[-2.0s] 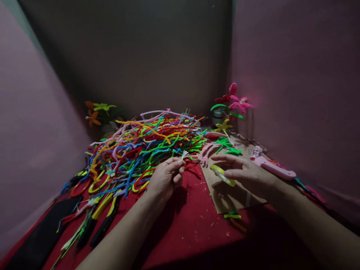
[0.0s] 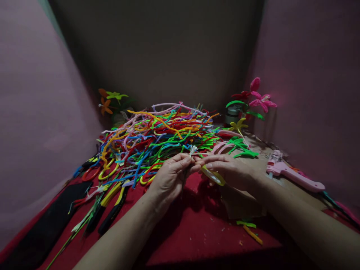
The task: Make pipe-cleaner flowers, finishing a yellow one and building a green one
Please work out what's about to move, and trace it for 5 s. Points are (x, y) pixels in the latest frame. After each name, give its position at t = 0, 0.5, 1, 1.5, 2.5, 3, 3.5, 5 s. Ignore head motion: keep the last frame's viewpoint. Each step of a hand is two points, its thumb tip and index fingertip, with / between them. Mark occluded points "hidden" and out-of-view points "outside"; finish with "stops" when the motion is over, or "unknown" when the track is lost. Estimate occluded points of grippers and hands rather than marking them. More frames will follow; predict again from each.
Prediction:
yellow-green tape roll: (213, 175) (218, 182) (230, 179) (220, 180) (217, 183) (218, 183) (219, 183) (222, 184)
wire stem with white stamens: (191, 156) (189, 155) (191, 155) (197, 158) (202, 160) (204, 162) (206, 162) (208, 166)
left hand: (193, 160)/(192, 161) (192, 158)/(191, 160) (194, 160)/(194, 162) (197, 162)/(197, 167) (203, 162)/(203, 170) (203, 167)/(204, 174) (208, 167)/(204, 164) (204, 171)/(207, 169)
right hand: (206, 170)/(198, 167) (203, 168)/(205, 170) (210, 162)/(214, 167) (203, 163)/(205, 168) (204, 161)/(203, 167) (205, 165)/(202, 166) (208, 164)/(206, 169) (211, 166)/(208, 165)

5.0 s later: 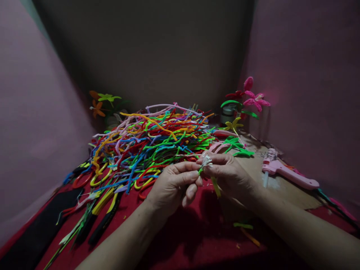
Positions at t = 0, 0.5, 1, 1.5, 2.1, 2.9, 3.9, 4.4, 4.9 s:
left hand: (199, 174)/(201, 172) (199, 173)/(199, 173) (196, 175)/(201, 170) (200, 172)/(200, 179) (198, 171)/(201, 172) (203, 176)/(203, 169) (206, 176)/(204, 175) (202, 173)/(201, 184) (202, 166)/(204, 162)

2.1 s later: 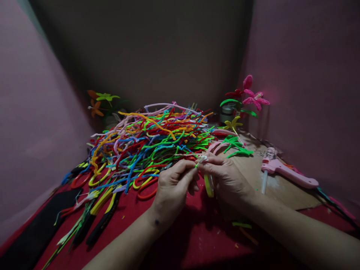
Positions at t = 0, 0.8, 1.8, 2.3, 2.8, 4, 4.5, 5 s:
yellow-green tape roll: (209, 186) (211, 184) (211, 182) (212, 186) (210, 188) (206, 174) (208, 174) (212, 177)
wire stem with white stamens: (198, 164) (199, 166) (201, 167) (201, 168) (197, 169) (195, 157) (195, 159) (196, 160)
left hand: (197, 170)/(200, 171) (202, 176)/(202, 168) (205, 175)/(203, 174) (201, 173)/(200, 183) (200, 165)/(203, 162) (196, 159)/(194, 168) (198, 166)/(198, 166) (198, 164)/(195, 175)
right hand: (200, 168)/(198, 165) (202, 167)/(204, 166) (204, 167)/(205, 166) (203, 170)/(199, 169) (199, 171)/(197, 172) (199, 160)/(196, 160) (200, 159)/(199, 161) (198, 163)/(196, 161)

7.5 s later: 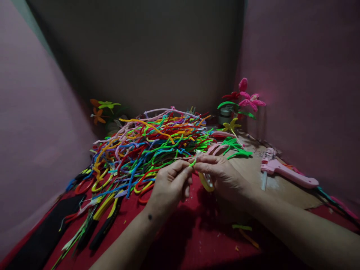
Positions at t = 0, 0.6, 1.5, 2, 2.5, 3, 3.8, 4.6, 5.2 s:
yellow-green tape roll: (206, 181) (208, 181) (207, 180) (209, 185) (207, 180) (208, 179) (210, 179) (209, 190) (210, 178)
wire stem with white stamens: (193, 164) (196, 164) (197, 166) (197, 170) (194, 163) (197, 167) (199, 162) (194, 171) (197, 163)
left hand: (192, 169)/(194, 179) (196, 170)/(197, 174) (196, 175)/(199, 173) (196, 175)/(196, 182) (193, 169)/(194, 174) (198, 174)/(200, 181) (196, 168)/(201, 174) (197, 162)/(201, 166) (196, 171)/(200, 167)
right hand: (195, 170)/(193, 169) (197, 168)/(198, 167) (197, 167)/(196, 166) (197, 175)/(193, 170) (196, 168)/(192, 164) (200, 170)/(196, 168) (198, 166)/(191, 166) (192, 181)/(195, 186) (197, 163)/(191, 159)

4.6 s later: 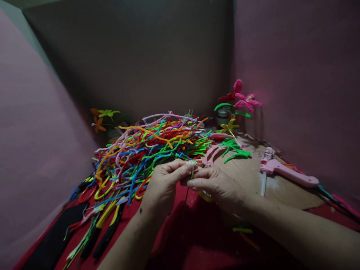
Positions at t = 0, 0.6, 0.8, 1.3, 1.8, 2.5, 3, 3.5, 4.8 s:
yellow-green tape roll: (206, 195) (207, 182) (206, 183) (208, 184) (206, 182) (211, 186) (210, 184) stops
wire stem with white stamens: (191, 176) (194, 167) (193, 168) (191, 168) (192, 168) (193, 171) (194, 166) (196, 169) (198, 166)
left hand: (193, 167)/(197, 170) (194, 175)/(198, 172) (193, 175)/(196, 173) (190, 172)/(190, 177) (189, 173)/(192, 179) (190, 175)/(195, 183) (191, 175)/(193, 178) (194, 175)/(199, 182) (195, 177)/(195, 185)
right hand: (189, 186)/(192, 191) (194, 168)/(188, 164) (193, 172)/(185, 164) (193, 174)/(189, 170) (195, 175)/(193, 171) (196, 175)/(193, 174) (195, 167)/(195, 166) (197, 169)/(194, 167) (197, 170)/(192, 164)

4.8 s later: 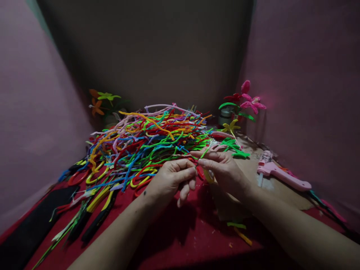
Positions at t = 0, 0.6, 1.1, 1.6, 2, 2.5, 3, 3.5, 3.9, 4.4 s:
yellow-green tape roll: (209, 175) (209, 174) (214, 174) (216, 172) (221, 176) (216, 171) stops
wire stem with white stamens: (201, 158) (201, 157) (202, 158) (199, 158) (199, 159) (199, 157) (197, 159) (197, 164) stops
left hand: (197, 169)/(195, 177) (194, 166)/(192, 173) (193, 171)/(192, 181) (193, 168)/(195, 175) (191, 167)/(193, 174) (191, 166)/(191, 174) (180, 160)/(179, 165) (161, 179)/(161, 180) (155, 176)/(159, 173) (155, 168)/(154, 171)
right hand: (200, 162)/(194, 156) (199, 160)/(193, 156) (200, 163)/(194, 158) (201, 163)/(193, 162) (199, 167)/(197, 168) (201, 152)/(203, 163) (200, 152)/(196, 159) (202, 150)/(195, 151) (202, 151)/(198, 157) (201, 153)/(198, 157)

